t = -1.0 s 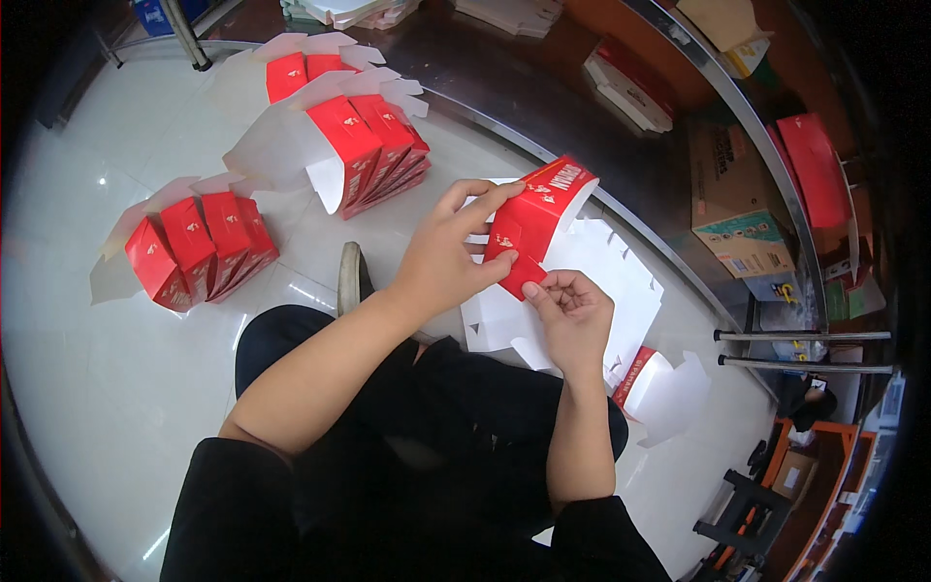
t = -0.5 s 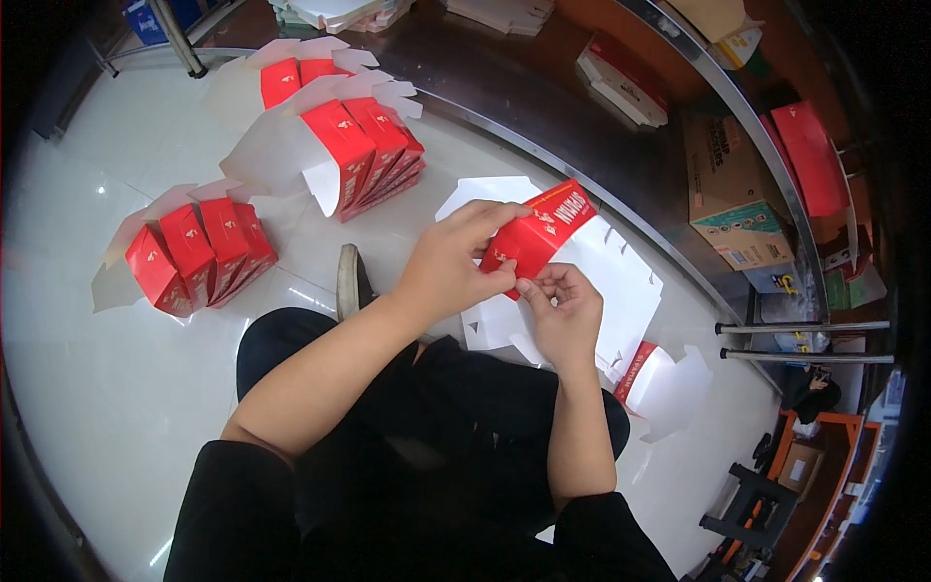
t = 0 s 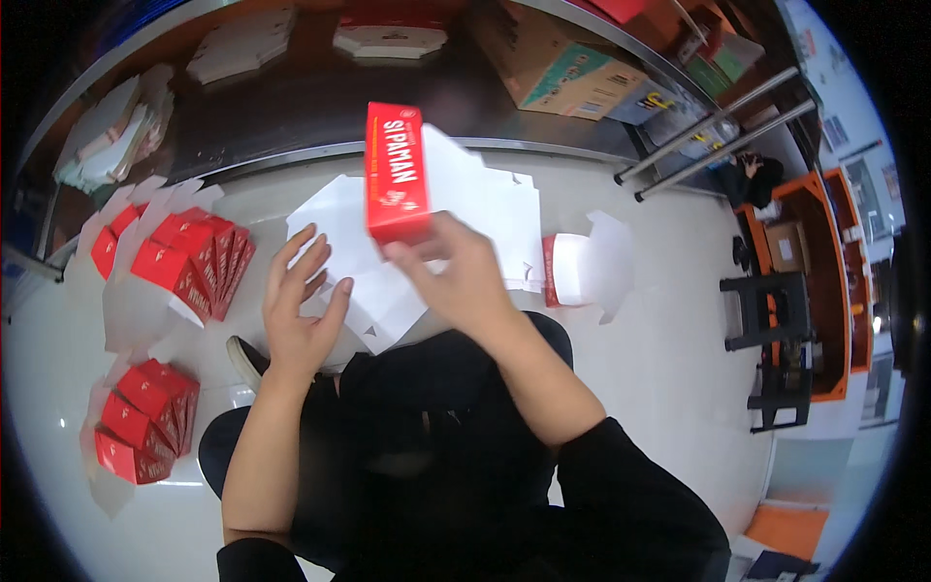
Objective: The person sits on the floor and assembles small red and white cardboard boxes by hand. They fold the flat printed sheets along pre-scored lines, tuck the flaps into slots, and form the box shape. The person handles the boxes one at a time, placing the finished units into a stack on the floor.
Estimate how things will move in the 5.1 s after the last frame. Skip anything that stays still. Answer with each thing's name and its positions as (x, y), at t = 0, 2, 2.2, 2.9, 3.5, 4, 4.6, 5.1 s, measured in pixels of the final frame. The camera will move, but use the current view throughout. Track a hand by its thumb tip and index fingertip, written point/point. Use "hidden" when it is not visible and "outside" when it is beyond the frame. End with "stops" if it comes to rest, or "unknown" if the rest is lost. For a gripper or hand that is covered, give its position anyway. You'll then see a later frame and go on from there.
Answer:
red and white cardboard box: (400, 172) (572, 277) stops
red and white cardboard box: (364, 262) (346, 203) (352, 214) (376, 262) (375, 231) (379, 241) (367, 258) (324, 201)
left hand: (342, 282)/(324, 237) (330, 258)/(339, 256) (328, 262)/(334, 258) (364, 286)/(341, 239) (354, 286)/(319, 237) (362, 281)/(328, 242) (355, 283)/(319, 229) (298, 252)/(276, 230)
right hand: (396, 250)/(405, 227) (356, 267)/(355, 243) (374, 243)/(378, 226) (389, 243)/(394, 240) (384, 254)/(397, 232) (383, 251)/(391, 219) (369, 268)/(377, 262) (371, 292)/(362, 262)

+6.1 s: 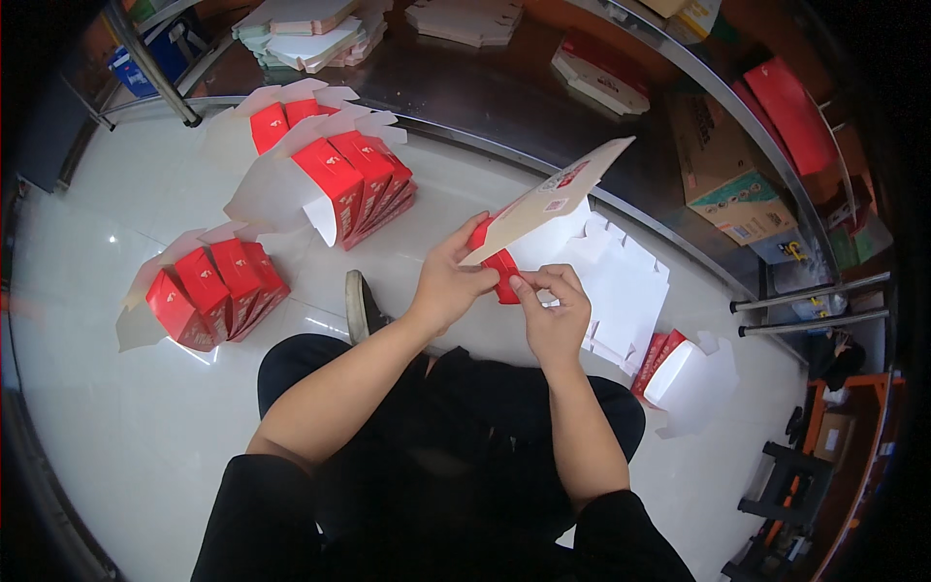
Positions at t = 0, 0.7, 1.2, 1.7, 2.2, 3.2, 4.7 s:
red and white cardboard box: (527, 233) (507, 234) (534, 244) (538, 286) (523, 286) (513, 274) (519, 247)
left hand: (496, 273)/(484, 216) (499, 261)/(442, 181) (523, 304)/(519, 219) (510, 301)/(525, 260) (513, 300)/(518, 245) (499, 288)/(494, 238) (488, 279)/(509, 227)
right hand: (514, 284)/(521, 275) (534, 301)/(544, 257) (578, 269)/(559, 251) (604, 267)/(603, 260) (573, 269)/(565, 260) (516, 293)/(564, 266) (501, 300)/(515, 301)

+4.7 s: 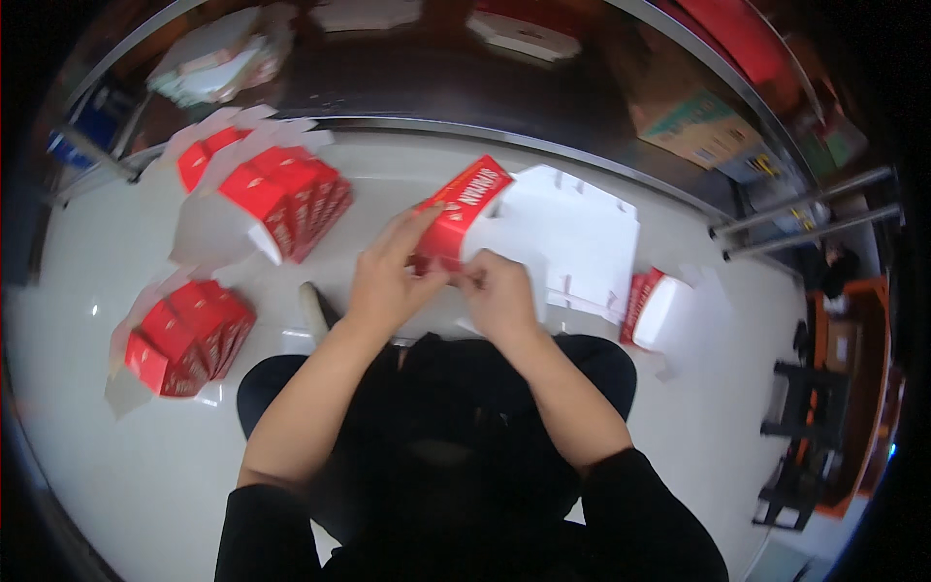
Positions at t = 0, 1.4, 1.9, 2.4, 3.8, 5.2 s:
red and white cardboard box: (465, 218) (680, 316) stops
bunch of flat red and white box sheets: (567, 240) (567, 240) (567, 240) (546, 232) (553, 232) (453, 219)
left hand: (432, 259)/(437, 202) (464, 296)/(473, 268) (434, 262)/(428, 234) (448, 270)/(439, 241) (448, 283)/(440, 249) (399, 214)/(387, 198)
right hand: (454, 277)/(469, 275) (638, 326)/(662, 324) (597, 238)/(624, 237) (601, 249)/(638, 255) (603, 250)/(646, 256) (576, 226)/(584, 217)

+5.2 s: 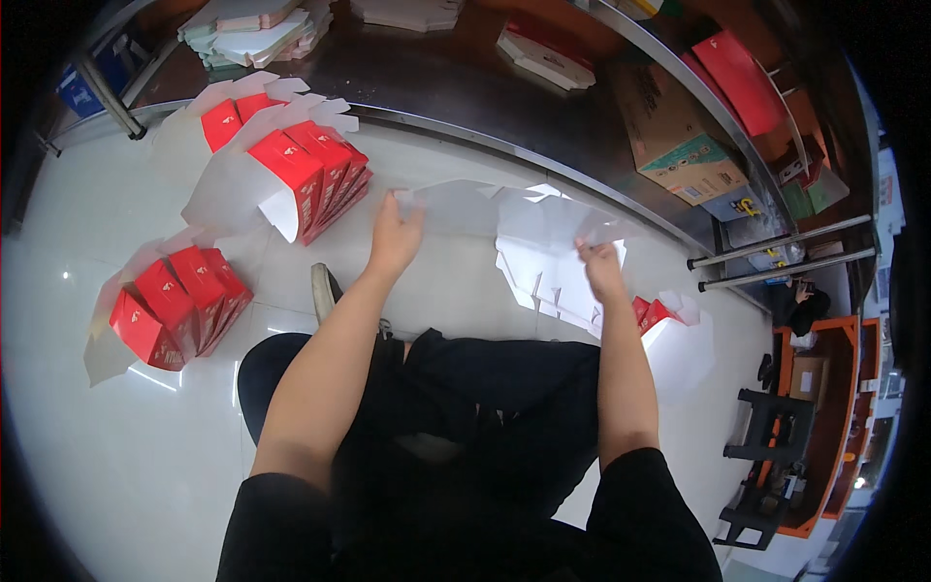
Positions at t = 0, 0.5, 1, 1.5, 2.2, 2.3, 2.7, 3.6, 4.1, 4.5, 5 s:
bunch of flat red and white box sheets: (502, 215) (514, 191) (503, 189) (484, 189) (507, 191) (515, 191) (497, 193) (491, 233) (468, 207) (510, 239) (548, 208)
left hand: (419, 209)/(408, 192) (384, 194)/(393, 170) (363, 205)/(371, 159) (367, 205)/(368, 166) (403, 216)/(398, 191) (416, 227)/(411, 199) (436, 235)/(434, 212) (437, 256)/(426, 237) (424, 225)/(420, 211) (403, 245)/(401, 241) (364, 171)/(322, 123)
right hand: (575, 243)/(581, 236) (588, 233)/(590, 214) (563, 219)/(558, 205) (577, 194)/(552, 207) (603, 196)/(579, 208) (596, 198)/(575, 205) (569, 222)/(529, 193) (545, 211)/(503, 215) (524, 200)/(479, 221) (543, 242)/(546, 217) (564, 218)/(571, 201)

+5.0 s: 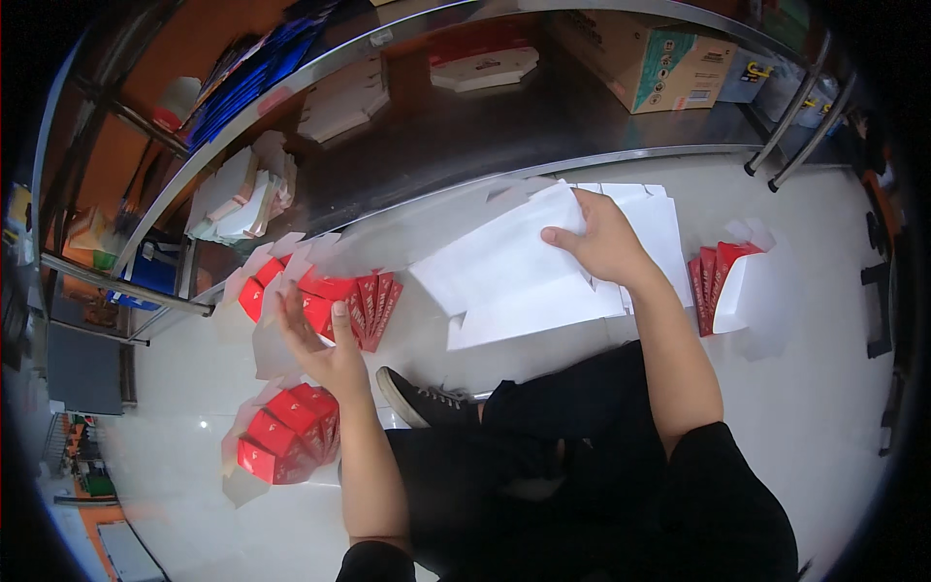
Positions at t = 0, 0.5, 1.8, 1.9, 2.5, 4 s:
bunch of flat red and white box sheets: (487, 262) (473, 303) (422, 264) (423, 268) (425, 275) (406, 291)
left hand: (347, 304)/(298, 287) (372, 323)/(359, 305) (390, 313)/(367, 302) (384, 311)/(365, 302) (380, 312)/(365, 299) (420, 307)/(407, 305)
right hand: (548, 235)/(553, 210) (535, 248)/(539, 220) (517, 251)/(513, 236) (518, 247)/(510, 240) (519, 271)/(505, 270) (467, 393)/(451, 311)

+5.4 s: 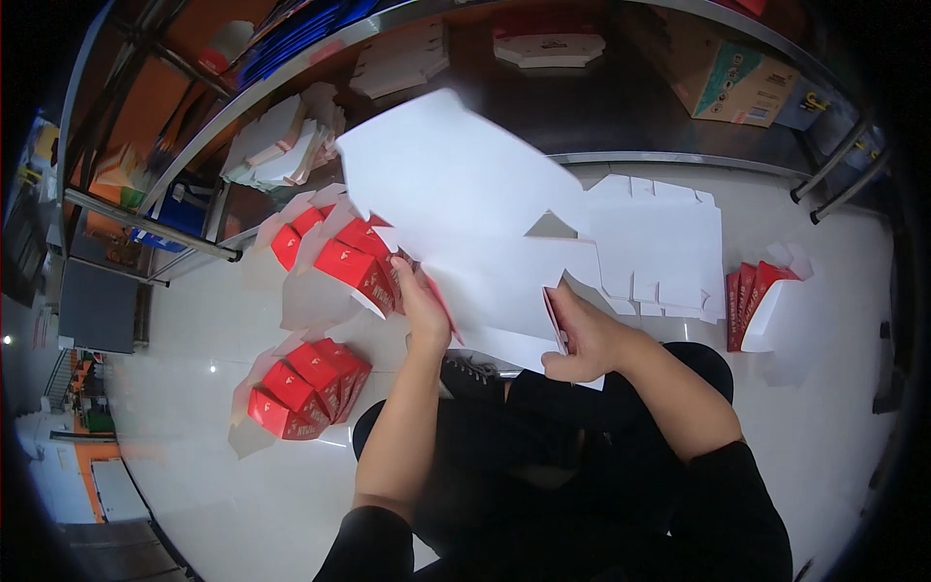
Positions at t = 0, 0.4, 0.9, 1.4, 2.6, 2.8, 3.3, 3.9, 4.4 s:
bunch of flat red and white box sheets: (473, 247) (481, 242) (470, 258) (500, 228) (553, 231) (493, 223) (511, 224) (494, 217) (472, 214)
left hand: (394, 257)/(434, 241) (383, 267)/(424, 239) (394, 265)/(425, 249) (429, 254)/(439, 247) (528, 320)/(519, 306) (492, 297)/(467, 280) (487, 292)/(459, 257) (478, 276)/(455, 252) (414, 250)/(414, 248)
right hand: (546, 362)/(526, 276) (540, 341)/(533, 287) (542, 355)/(520, 266) (538, 294)/(547, 239) (581, 224)/(571, 215) (590, 215)/(569, 210) (577, 246)/(582, 237) (579, 235)/(559, 221) (570, 273)/(559, 213)

